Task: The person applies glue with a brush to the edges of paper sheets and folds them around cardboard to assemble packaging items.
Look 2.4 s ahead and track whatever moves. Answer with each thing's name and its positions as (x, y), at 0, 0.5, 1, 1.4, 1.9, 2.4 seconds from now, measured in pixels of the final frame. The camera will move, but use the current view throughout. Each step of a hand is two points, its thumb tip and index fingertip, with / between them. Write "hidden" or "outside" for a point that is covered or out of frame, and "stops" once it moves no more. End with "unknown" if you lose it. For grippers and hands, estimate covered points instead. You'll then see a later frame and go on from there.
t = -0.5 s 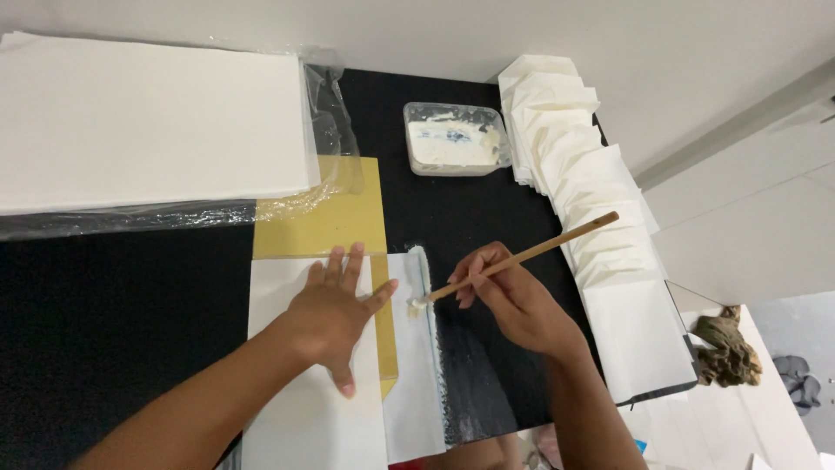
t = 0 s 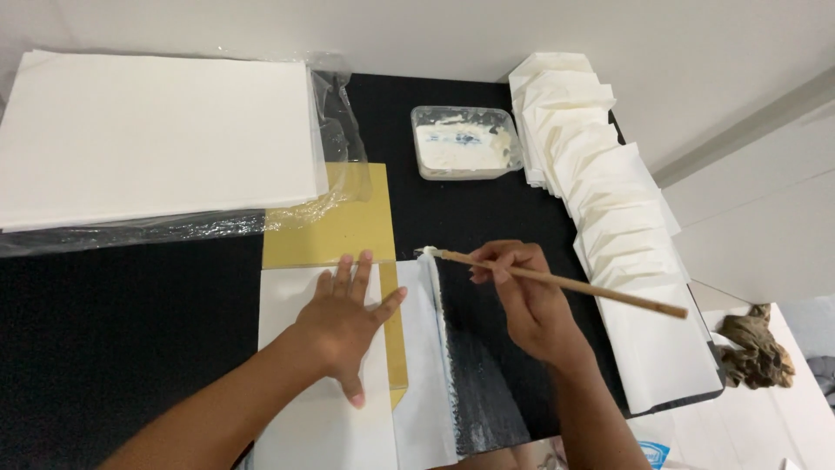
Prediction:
wooden glue brush: (555, 281) (546, 377) (522, 439) (613, 238) (524, 195) (510, 199)
left hand: (356, 407)/(405, 294) (356, 399)/(404, 290) (356, 399)/(404, 287) (380, 430)/(385, 375) (385, 435)/(396, 400) (377, 449)/(391, 405)
right hand: (502, 272)/(493, 269) (492, 375)/(486, 379) (489, 435)/(486, 441) (565, 201)/(560, 199) (490, 206)/(520, 188) (520, 325)/(538, 292)

